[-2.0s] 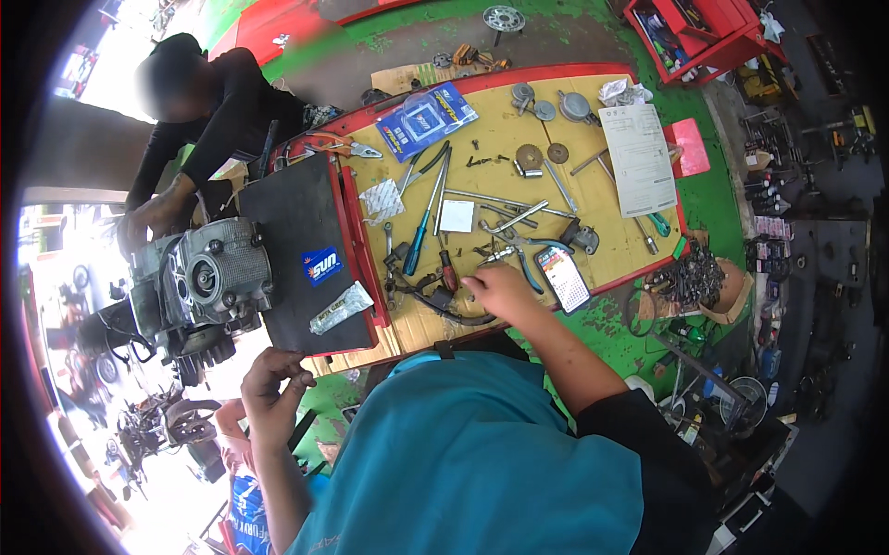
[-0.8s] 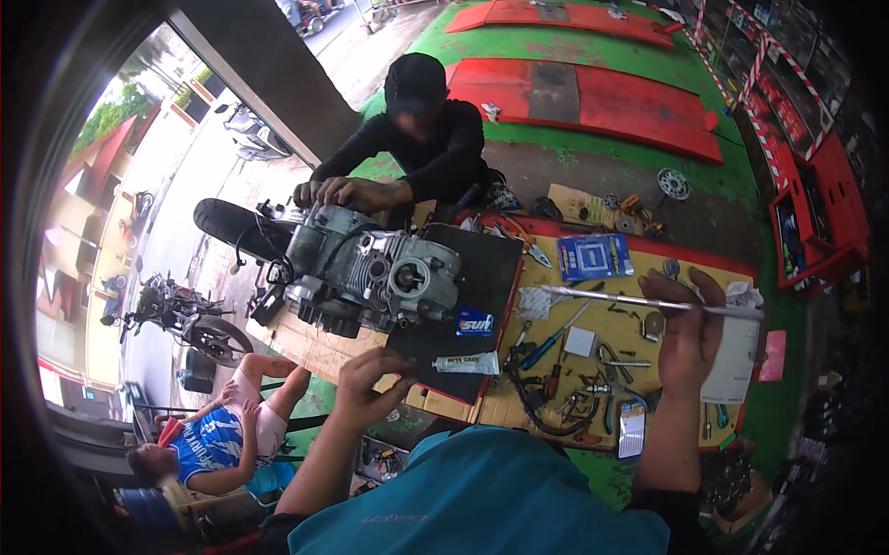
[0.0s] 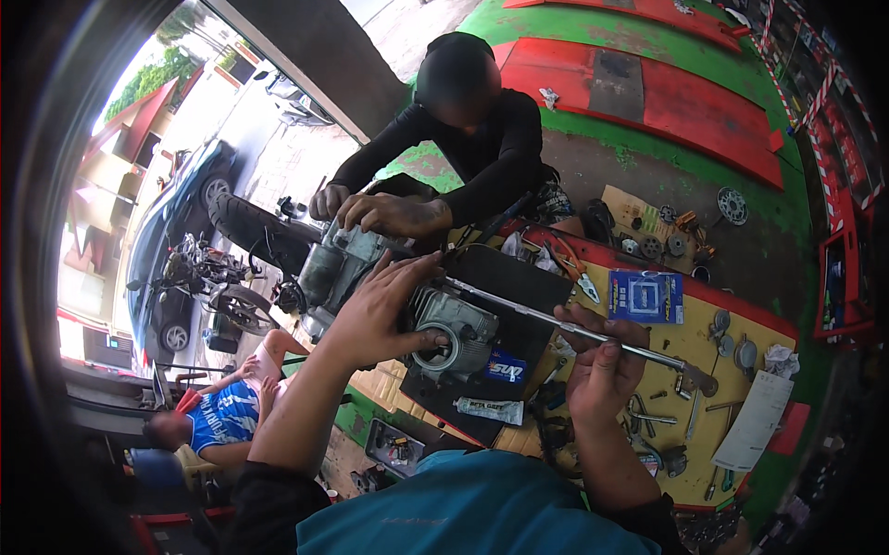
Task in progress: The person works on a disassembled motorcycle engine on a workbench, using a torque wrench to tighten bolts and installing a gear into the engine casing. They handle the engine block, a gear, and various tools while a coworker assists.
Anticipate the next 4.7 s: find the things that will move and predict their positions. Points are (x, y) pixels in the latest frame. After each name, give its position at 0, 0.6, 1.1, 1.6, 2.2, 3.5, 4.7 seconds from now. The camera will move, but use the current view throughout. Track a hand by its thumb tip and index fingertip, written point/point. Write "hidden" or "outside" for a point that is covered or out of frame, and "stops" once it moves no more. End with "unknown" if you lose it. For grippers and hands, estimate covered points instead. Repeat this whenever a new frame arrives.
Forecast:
chrome T-handle socket wrench: (572, 327) (572, 335) (584, 346) (587, 341) (576, 340) (569, 331) (585, 349)
left hand: (442, 343)/(435, 250) (442, 340)/(439, 248) (558, 342)/(566, 319) (570, 339)/(579, 314) (560, 334)/(567, 312) (562, 328)/(558, 308) (551, 347)/(560, 328)
right hand: (612, 346)/(608, 323) (605, 346)/(596, 324) (597, 344)/(604, 316) (645, 356)/(642, 328) (629, 367)/(630, 332) (621, 347)/(627, 314) (677, 401)/(685, 357)

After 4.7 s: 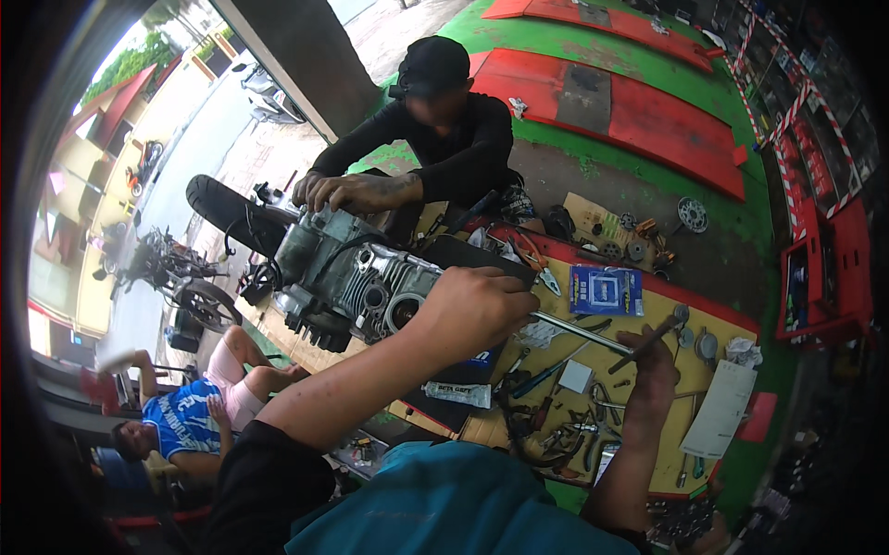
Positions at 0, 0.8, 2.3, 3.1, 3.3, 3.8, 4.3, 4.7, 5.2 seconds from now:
chrome T-handle socket wrench: (553, 321) (559, 324) (591, 330) (573, 311) (571, 315) (562, 311) (554, 305) (552, 304) (547, 303)
left hand: (520, 322)/(528, 303) (428, 266)/(441, 265) (558, 332)/(563, 320) (536, 314)/(542, 298) (530, 317)/(536, 302) (511, 316)/(519, 297) (495, 302)/(498, 286) (487, 294)/(488, 277) (480, 292)/(468, 277)
right hand: (643, 370)/(648, 333) (642, 357)/(643, 347) (594, 336)/(598, 303) (599, 311)/(596, 297) (594, 317)/(591, 295) (568, 309)/(560, 297) (573, 311)/(567, 292) (581, 318)/(580, 287) (588, 312)/(582, 285)

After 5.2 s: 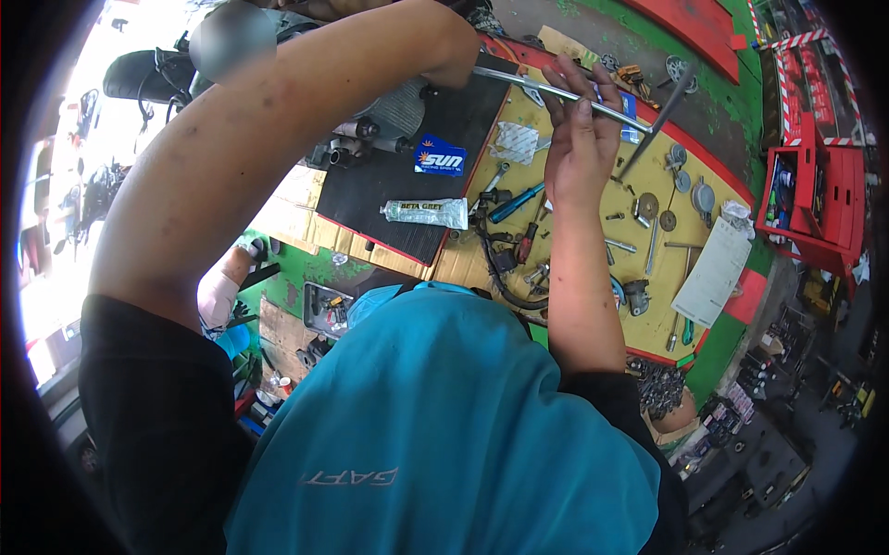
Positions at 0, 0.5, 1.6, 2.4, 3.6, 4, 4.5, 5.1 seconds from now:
chrome T-handle socket wrench: (539, 86) (558, 95) (534, 95) (536, 109) (536, 106) (534, 107) stops
left hand: (449, 77)/(432, 64) (511, 99)/(496, 81) (575, 205)/(625, 139) (659, 226)/(659, 196) (694, 191)/(686, 139) (680, 144)/(674, 152) (659, 164)/(664, 130) (669, 176)/(665, 81)
right hand: (600, 94)/(586, 67) (578, 93)/(569, 70) (600, 153)/(621, 126) (590, 147)/(633, 157) (597, 165)/(624, 162) (598, 154)/(627, 145) (599, 151)/(630, 130) (603, 159)/(623, 154)

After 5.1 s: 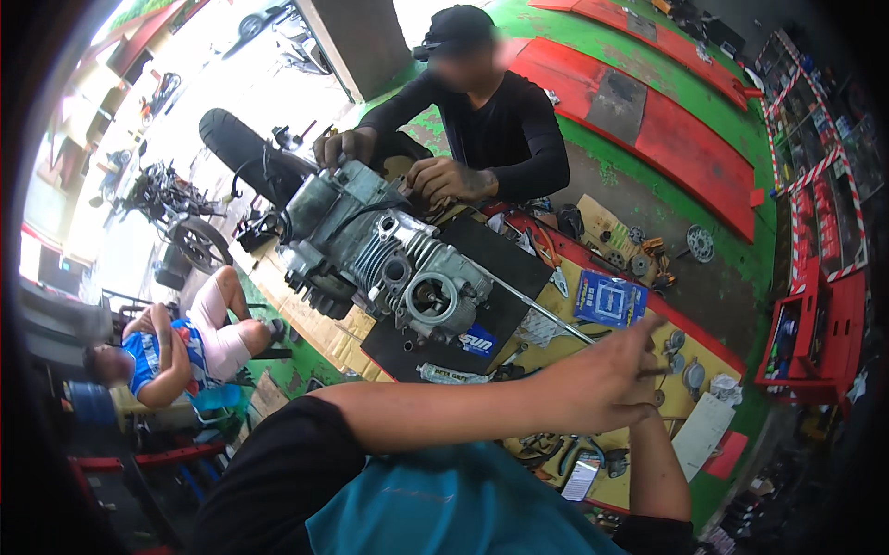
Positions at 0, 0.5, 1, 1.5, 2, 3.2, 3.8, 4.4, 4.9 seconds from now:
chrome T-handle socket wrench: (553, 315) (564, 314) (548, 313) (589, 338) (548, 301) (576, 320) (573, 316) (532, 286) (556, 304)
left hand: (639, 394)/(653, 324) (428, 237)/(450, 225) (430, 243)/(447, 230) (553, 367)/(588, 307) (672, 406)/(680, 357) (575, 328)/(569, 262) (545, 317)/(546, 295) (586, 379)/(608, 317) (656, 439)/(651, 428)
right hand: (602, 361)/(618, 358) (617, 361)/(647, 374) (609, 361)/(647, 364) (596, 369)/(635, 368) (607, 347)/(630, 363) (640, 344)/(639, 379) (625, 354)/(646, 361) (616, 342)/(653, 341) (621, 344)/(652, 353)

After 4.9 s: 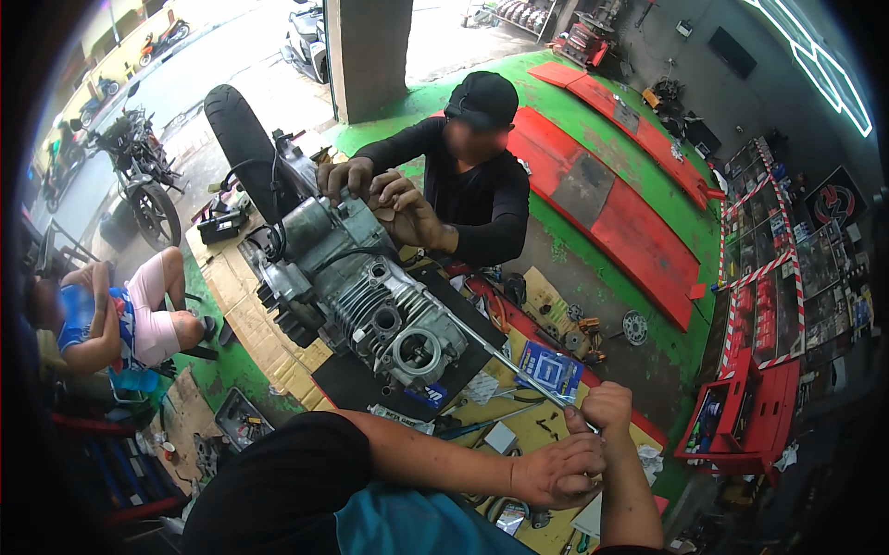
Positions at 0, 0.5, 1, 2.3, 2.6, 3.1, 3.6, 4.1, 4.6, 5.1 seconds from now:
chrome T-handle socket wrench: (517, 370) (512, 369) (507, 367) (487, 384) (493, 395) (508, 390) (502, 381) (525, 440) (507, 437) (526, 465)
left hand: (595, 489)/(594, 479) (601, 472)/(602, 465) (612, 470)/(615, 451) (434, 360)/(463, 281) (551, 494)/(600, 416) (592, 463)/(616, 404) (586, 451)/(616, 389) (349, 321)/(353, 270) (254, 341)/(235, 298) (300, 351)/(261, 305)
right hand: (568, 410)/(595, 420) (563, 409)/(589, 428) (575, 400)/(581, 430) (547, 422)/(564, 434) (536, 429)/(541, 443) (531, 428)/(534, 430) (547, 404)/(540, 411) (553, 468)/(544, 489) (533, 464)/(526, 476) (525, 491)/(542, 490)

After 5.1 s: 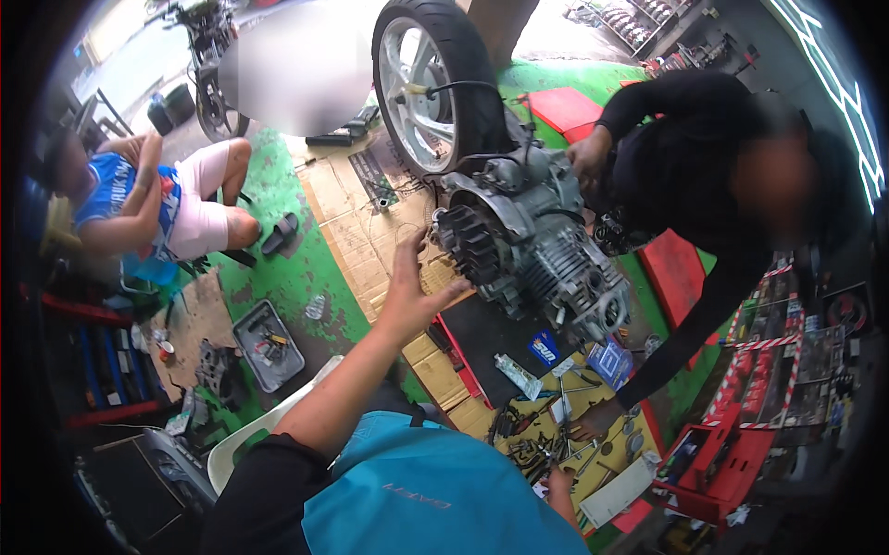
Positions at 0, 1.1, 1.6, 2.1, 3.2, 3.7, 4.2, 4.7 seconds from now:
chrome T-handle socket wrench: (558, 441) (485, 400) (485, 402) (486, 401) (465, 360) (463, 356) (414, 288) hidden
left hand: (464, 287)/(423, 228) (513, 270)/(464, 214) (513, 273)/(467, 215) (513, 274)/(467, 214) (513, 271)/(464, 205) (513, 270)/(467, 209) (504, 270)/(469, 211) (487, 257)/(476, 209)
right hand: (552, 465)/(563, 468) (494, 451)/(513, 447) (491, 455)/(509, 451) (491, 455)/(509, 450) (489, 452)/(511, 446) (488, 449)/(509, 449) (506, 401)/(517, 405) (478, 293)/(500, 256)

